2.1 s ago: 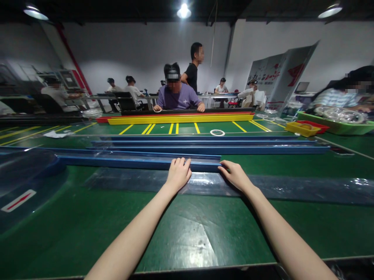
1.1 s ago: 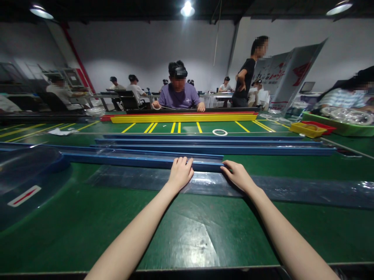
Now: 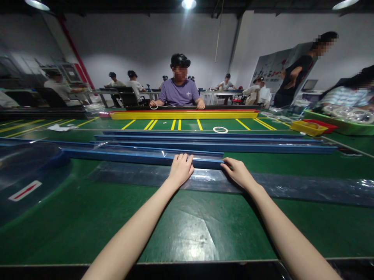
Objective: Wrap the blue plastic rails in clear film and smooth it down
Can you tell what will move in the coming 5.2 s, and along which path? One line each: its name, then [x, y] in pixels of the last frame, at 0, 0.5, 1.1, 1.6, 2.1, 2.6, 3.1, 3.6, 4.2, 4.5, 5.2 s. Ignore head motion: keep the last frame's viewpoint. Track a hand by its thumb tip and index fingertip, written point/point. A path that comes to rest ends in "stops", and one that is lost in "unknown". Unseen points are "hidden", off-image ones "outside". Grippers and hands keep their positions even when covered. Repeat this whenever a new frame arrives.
left hand: [191, 165]/[193, 157] [192, 165]/[193, 157] [194, 163]/[190, 159] [195, 164]/[188, 162] [195, 164]/[188, 162] [195, 164]/[189, 162] [190, 159]/[190, 160] [187, 158]/[195, 156] [188, 160]/[194, 156] [189, 161]/[194, 158] [193, 160]/[191, 160]
right hand: [222, 165]/[220, 164] [222, 164]/[221, 165] [222, 164]/[222, 166] [222, 164]/[222, 166] [222, 164]/[222, 166] [222, 164]/[222, 166] [222, 163]/[223, 163] [229, 160]/[227, 159] [222, 164]/[219, 159] stops

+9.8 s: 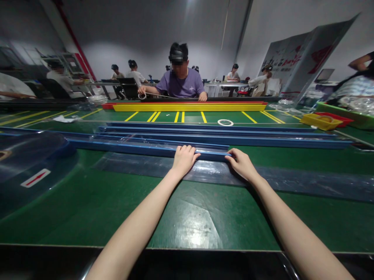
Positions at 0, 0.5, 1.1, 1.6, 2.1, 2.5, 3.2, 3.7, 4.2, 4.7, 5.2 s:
blue plastic rail: [146, 148] [148, 146] [158, 149] [158, 149] [158, 148] [157, 147] [156, 147] [155, 147] [158, 148] [168, 148] [177, 150]
clear wrapping film: [169, 145] [169, 144] [173, 145] [173, 145] [173, 145] [172, 145] [171, 145] [170, 145] [171, 146] [176, 146] [181, 147]
left hand: [200, 155]/[195, 154] [195, 155]/[194, 149] [189, 154]/[188, 148] [189, 153]/[187, 150] [189, 152]/[186, 151] [189, 152]/[186, 151] [189, 151]/[184, 151] [189, 152]/[184, 151] [188, 153]/[184, 152] [200, 153]/[195, 152] [218, 156]/[214, 154]
right hand: [227, 156]/[227, 156] [228, 156]/[226, 157] [253, 156]/[252, 157] [254, 156]/[252, 157] [253, 156]/[252, 157] [253, 156]/[252, 157] [253, 156]/[252, 155] [252, 156]/[251, 153] [228, 147]/[229, 152] [206, 144]/[208, 150] [226, 146]/[229, 154]

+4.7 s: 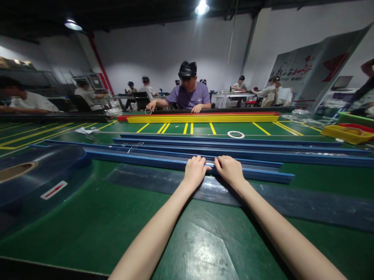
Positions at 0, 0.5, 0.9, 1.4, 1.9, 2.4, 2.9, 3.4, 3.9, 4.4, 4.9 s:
blue plastic rail: [177, 162] [186, 164] [196, 165] [194, 166] [188, 164] [187, 163] [187, 163] [187, 163] [187, 164] [193, 165] [203, 165]
clear wrapping film: [186, 159] [190, 161] [197, 162] [197, 162] [193, 161] [191, 161] [191, 161] [191, 160] [191, 160] [195, 161] [205, 161]
left hand: [210, 168]/[205, 166] [231, 173]/[225, 170] [211, 170]/[206, 166] [210, 169]/[204, 169] [210, 169]/[203, 170] [209, 169]/[203, 170] [210, 170]/[203, 170] [210, 169]/[203, 168] stops
right hand: [217, 159]/[219, 165] [239, 162]/[242, 170] [256, 164]/[260, 172] [257, 164]/[258, 172] [258, 164]/[260, 173] [258, 164]/[260, 174] [258, 164]/[260, 174] [258, 164]/[261, 174] [226, 157]/[228, 167] [220, 159]/[222, 166] [239, 161]/[241, 169]

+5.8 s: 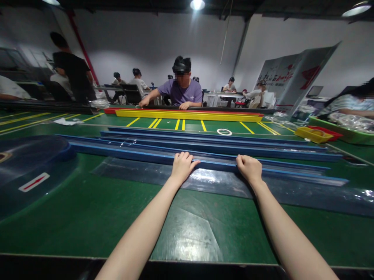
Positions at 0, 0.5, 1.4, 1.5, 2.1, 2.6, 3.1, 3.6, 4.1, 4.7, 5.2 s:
blue plastic rail: [195, 159] [194, 159] [193, 159] [193, 159] [193, 159] [193, 159] [193, 160] [195, 161] [203, 162] stops
clear wrapping film: [196, 156] [196, 157] [196, 156] [196, 156] [196, 157] [196, 157] [196, 157] [197, 158] [205, 159] stops
right hand: [238, 156]/[239, 165] [238, 157]/[238, 164] [238, 157]/[239, 165] [238, 157]/[239, 165] [238, 157]/[238, 165] [235, 156]/[237, 164] [213, 155]/[216, 163] [215, 154]/[217, 162] [230, 155]/[232, 164] [228, 159]/[229, 165] [227, 159]/[228, 165]

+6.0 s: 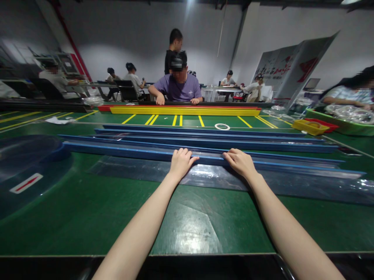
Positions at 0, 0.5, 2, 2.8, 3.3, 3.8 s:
blue plastic rail: [202, 156] [201, 156] [203, 157] [219, 158] stops
clear wrapping film: [203, 154] [202, 154] [204, 154] [218, 155] stops
right hand: [224, 155]/[225, 159] [224, 155]/[224, 158] [218, 151]/[219, 157] [240, 152]/[240, 159] stops

